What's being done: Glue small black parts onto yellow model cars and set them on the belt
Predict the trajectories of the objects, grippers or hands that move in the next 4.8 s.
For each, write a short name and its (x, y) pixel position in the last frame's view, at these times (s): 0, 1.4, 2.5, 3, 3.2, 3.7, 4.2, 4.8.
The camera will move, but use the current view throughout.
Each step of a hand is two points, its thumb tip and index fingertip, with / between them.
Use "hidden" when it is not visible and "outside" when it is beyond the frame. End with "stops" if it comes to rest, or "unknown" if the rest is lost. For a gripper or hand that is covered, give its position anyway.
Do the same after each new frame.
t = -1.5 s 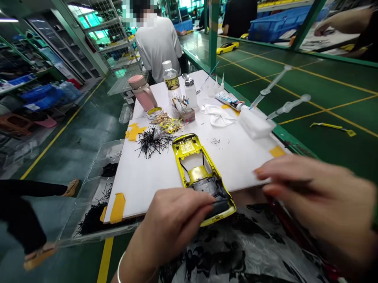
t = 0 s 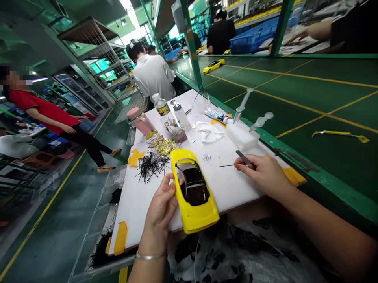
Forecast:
glue syringe with purple needle hub: (260, 122) (252, 121) hidden hidden hidden (201, 217) (172, 214) (172, 213)
metal tweezers: (245, 160) hidden hidden hidden hidden (241, 185) (208, 190) (207, 191)
left hand: (179, 183)/(174, 180) (166, 170)/(165, 170) unknown
right hand: (236, 165)/(235, 168) (247, 128)/(251, 129) unknown

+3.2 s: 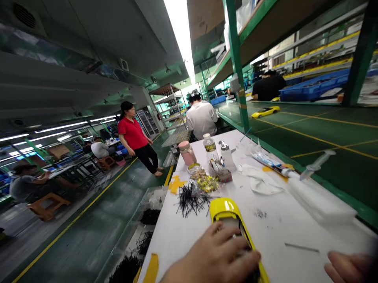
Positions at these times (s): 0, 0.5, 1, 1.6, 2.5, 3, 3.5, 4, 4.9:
glue syringe with purple needle hub: hidden outside outside (256, 282) (289, 276) (274, 274) (337, 238) (310, 247) (338, 236)
metal tweezers: hidden outside (288, 267) (286, 267) (315, 252) (286, 251) (376, 242) (331, 239) outside
left hand: (249, 265)/(259, 254) (204, 201)/(206, 202) (206, 204)/(205, 206) (206, 205)/(206, 207) (205, 205)/(205, 206) (203, 205)/(204, 205) stops

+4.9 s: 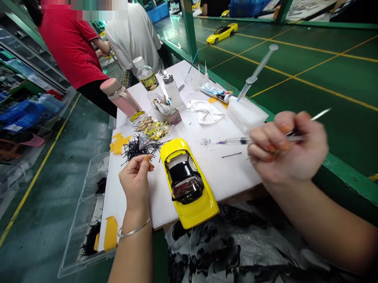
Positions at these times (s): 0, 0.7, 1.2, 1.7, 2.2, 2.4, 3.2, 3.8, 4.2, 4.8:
glue syringe with purple needle hub: (266, 140) (275, 94) stops
metal tweezers: (298, 128) (320, 67) (262, 129) (244, 132) (242, 134) stops
right hand: (290, 105)/(291, 134) (318, 38)/(294, 63) (248, 121)/(239, 134) (229, 137)/(230, 136) (230, 138)/(228, 137) stops

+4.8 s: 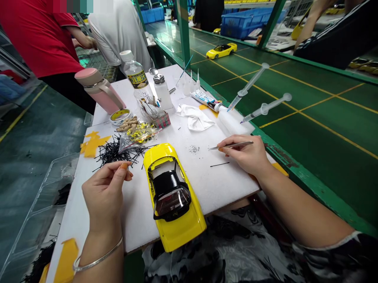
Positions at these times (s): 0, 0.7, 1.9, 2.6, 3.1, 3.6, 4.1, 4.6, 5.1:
metal tweezers: (231, 145) (231, 145) (236, 196) (218, 208) (217, 208) (226, 199) (223, 179) (221, 181) (219, 183)
right hand: (220, 147)/(218, 148) (220, 148)/(218, 148) (228, 192)/(215, 192) (212, 205)/(201, 201) (209, 204)/(201, 202) (218, 194)/(207, 197) (211, 177)/(207, 180) (210, 177)/(206, 183) (211, 179)/(205, 186)

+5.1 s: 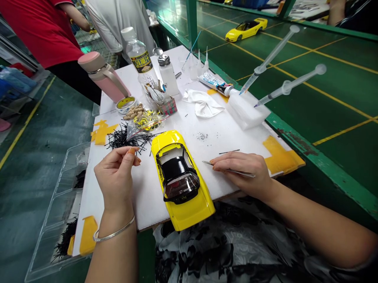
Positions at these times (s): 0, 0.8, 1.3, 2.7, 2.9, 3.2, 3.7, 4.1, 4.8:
metal tweezers: (229, 169) (228, 171) (230, 190) (246, 161) (250, 136) (238, 144) (232, 206) (227, 225) (211, 199)
thin black plastic strip: (229, 152) (229, 152) (229, 152) (229, 152) (229, 152) (228, 153) (218, 187) (202, 241) (190, 193)
left hand: (134, 149)/(136, 149) (134, 150)/(137, 149) (134, 150)/(137, 150) (134, 150)/(137, 149) (135, 150)/(136, 148) (134, 150)/(136, 149) (154, 233)/(154, 210) (201, 240)/(202, 245) (156, 203)/(147, 193)
right hand: (220, 165)/(214, 172) (220, 167)/(213, 173) (222, 188)/(216, 189) (231, 157)/(225, 158) (239, 144)/(234, 143) (234, 149)/(235, 152) (226, 206)/(224, 219) (216, 222)/(212, 231) (206, 190)/(199, 195)

